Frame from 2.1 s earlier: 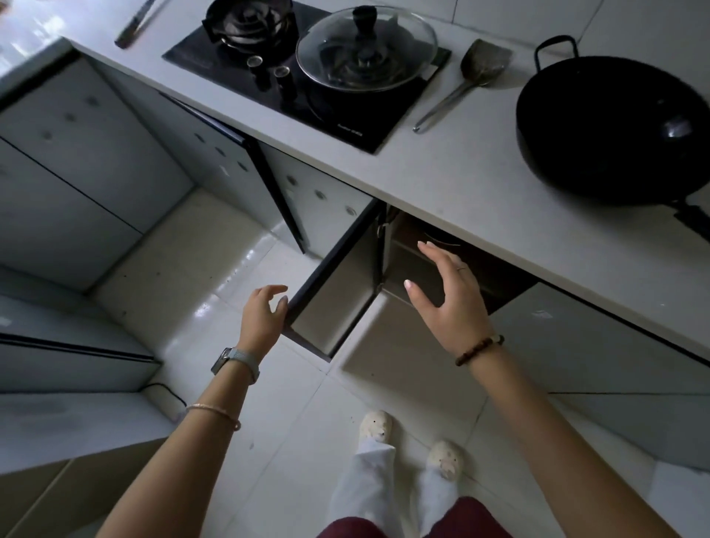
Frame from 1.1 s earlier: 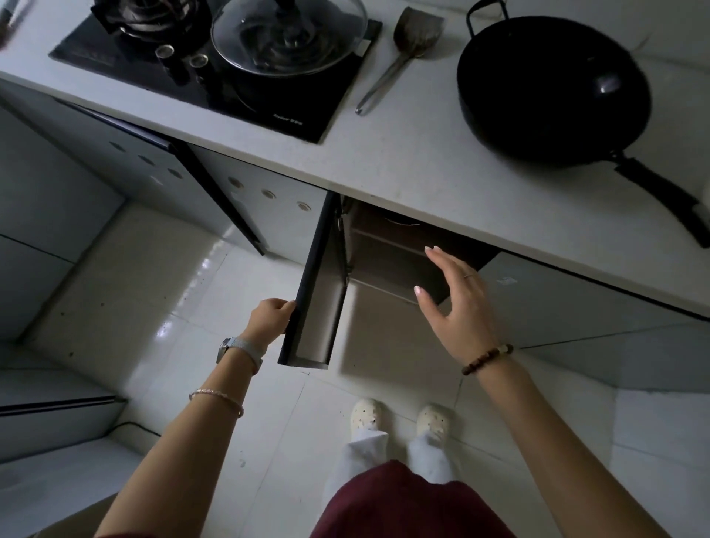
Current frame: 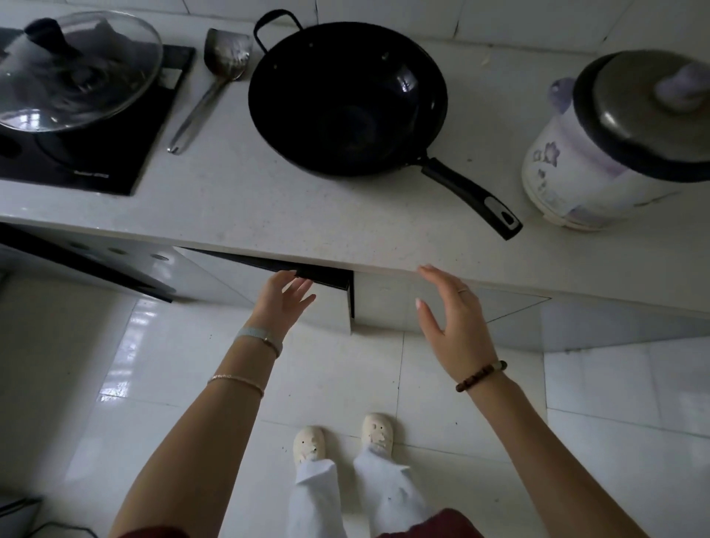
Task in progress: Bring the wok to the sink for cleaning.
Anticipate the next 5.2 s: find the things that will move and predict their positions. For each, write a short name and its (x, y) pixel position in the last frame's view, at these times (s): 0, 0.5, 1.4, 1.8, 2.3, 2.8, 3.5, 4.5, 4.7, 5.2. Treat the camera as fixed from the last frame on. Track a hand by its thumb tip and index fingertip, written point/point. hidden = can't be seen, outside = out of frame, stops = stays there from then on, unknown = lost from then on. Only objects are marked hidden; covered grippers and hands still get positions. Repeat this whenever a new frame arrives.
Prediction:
black wok with long handle: (347, 100) (347, 100) (347, 100) (347, 101) (353, 100) (331, 82) (24, 119) outside outside outside
left hand: (298, 275)/(301, 274) (307, 272)/(313, 264) (436, 191)/(445, 198) (456, 182)/(463, 187) (454, 184)/(449, 185) (443, 172)/(443, 172) (216, 211)/(210, 215) outside outside outside
right hand: (421, 298)/(421, 268) (425, 283)/(425, 251) (493, 200)/(508, 177) (455, 217)/(466, 207) (430, 211)/(437, 225) (429, 195)/(432, 206) (202, 257)/(206, 258) outside outside outside

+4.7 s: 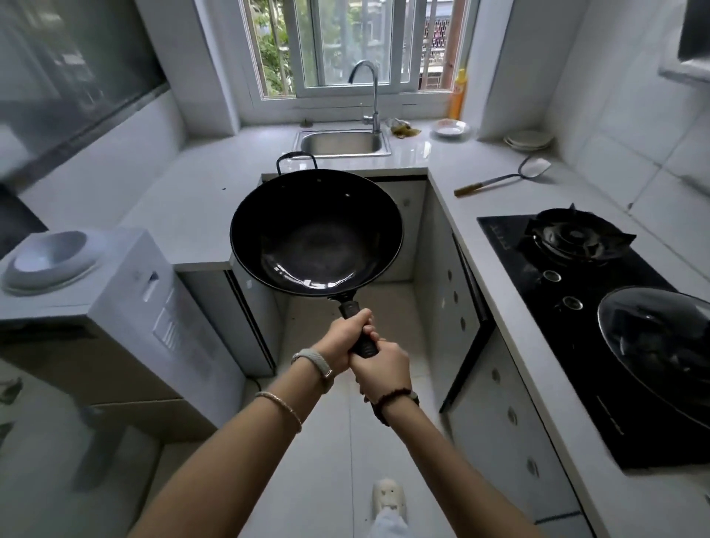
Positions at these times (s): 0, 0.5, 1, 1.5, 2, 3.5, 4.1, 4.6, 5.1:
black wok with long handle: (316, 233) (311, 186) (305, 158) (306, 125) (319, 110) (328, 117) (328, 117) (326, 111) (326, 111)
left hand: (374, 317)/(369, 322) (362, 247)/(358, 246) (344, 200)/(340, 197) (336, 163)/(332, 159) (345, 141)/(344, 136) (350, 143)/(347, 140) (347, 140)/(347, 143) (332, 125)/(333, 124) (374, 106)/(377, 100)
right hand: (353, 351)/(352, 359) (346, 262)/(349, 268) (330, 210)/(333, 213) (325, 168)/(328, 173) (336, 144)/(339, 150) (338, 146)/(343, 151) (337, 146)/(342, 150) (350, 125)/(359, 124) (401, 112)/(416, 106)

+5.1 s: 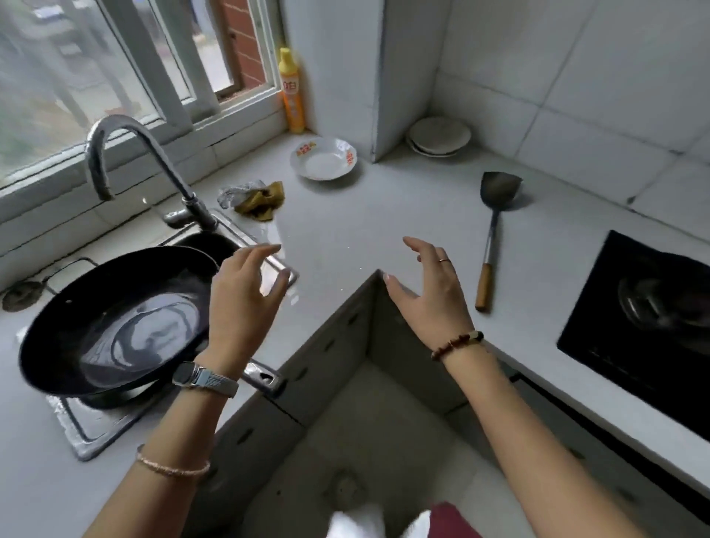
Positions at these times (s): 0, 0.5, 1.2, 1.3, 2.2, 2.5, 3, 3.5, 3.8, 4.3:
left hand: (286, 272)/(277, 249) (504, 311)/(504, 280) outside outside unknown
right hand: (387, 275)/(406, 238) (679, 395)/outside unknown

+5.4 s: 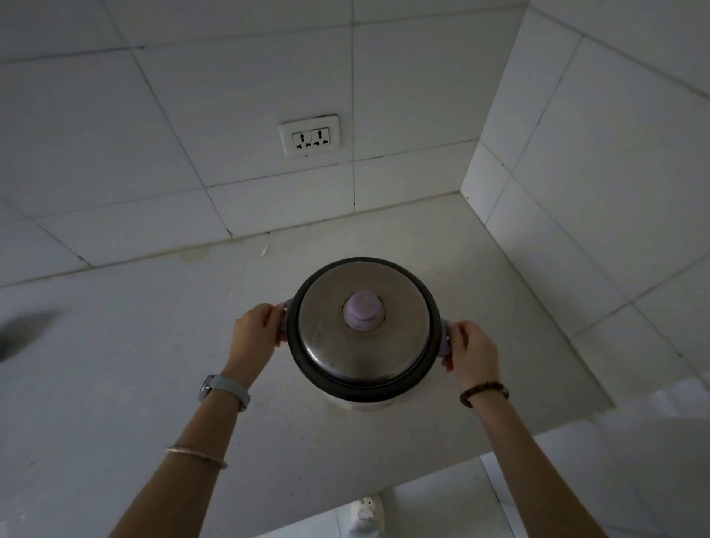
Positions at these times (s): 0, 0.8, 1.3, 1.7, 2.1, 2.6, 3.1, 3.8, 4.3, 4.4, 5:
white and purple rice cooker with steel lid: (364, 332) (128, 397) outside outside hidden hidden hidden hidden hidden hidden hidden
left hand: (280, 304)/(283, 330) outside unknown
right hand: (452, 324)/(446, 336) (213, 310)/(227, 338) outside unknown

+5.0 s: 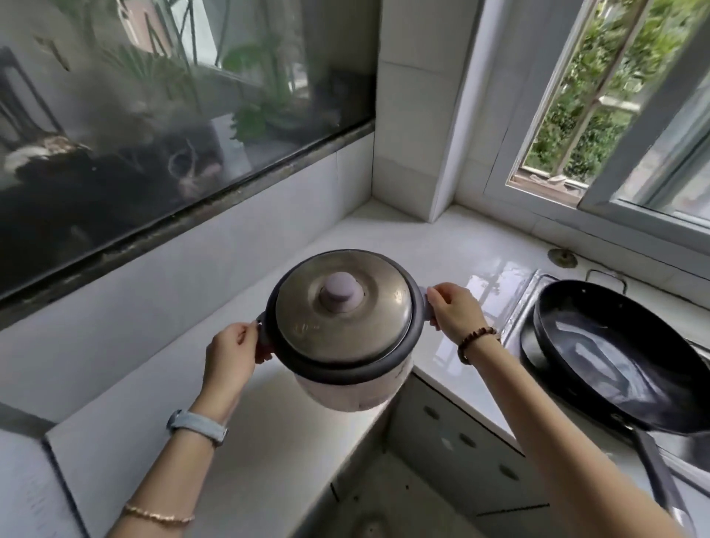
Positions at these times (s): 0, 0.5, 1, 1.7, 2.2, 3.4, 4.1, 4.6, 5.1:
white and purple rice cooker with steel lid: (345, 328) (279, 319) (245, 359) (240, 367) (247, 361) (247, 361) hidden hidden hidden
left hand: (253, 320)/(265, 348) (182, 330)/(203, 333) (142, 396)/(159, 406) (142, 417)/(160, 425) (120, 379)/(112, 374) (603, 313)/(605, 294) outside (705, 341)/(709, 324) (682, 325)/(683, 310)
right hand: (432, 289)/(429, 309) (337, 259)/(340, 277) (290, 286)/(295, 300) (285, 290)/(282, 295) (322, 259)/(317, 256) outside outside outside outside

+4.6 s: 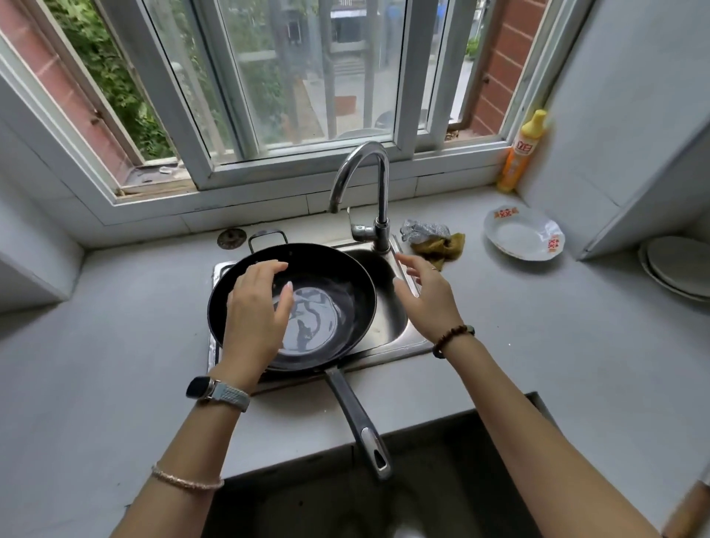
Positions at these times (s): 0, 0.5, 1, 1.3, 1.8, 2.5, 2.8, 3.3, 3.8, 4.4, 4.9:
left hand: (287, 286)/(284, 267) (287, 268)/(282, 252) (282, 271)/(273, 257) (275, 276)/(266, 261) (278, 315)/(274, 300) (346, 384)/(344, 403) (362, 384)/(357, 401) (365, 383)/(361, 404) (348, 385)/(349, 406) (356, 382)/(354, 407) (345, 382)/(345, 406)
right hand: (396, 281)/(396, 257) (361, 237)/(359, 224) (344, 231)/(337, 216) (344, 228)/(339, 211) (362, 272)/(356, 274) (339, 411)/(358, 402) (344, 424)/(348, 421) (347, 417)/(350, 426) (336, 421)/(337, 430) (347, 419)/(349, 431) (336, 430)/(334, 433)

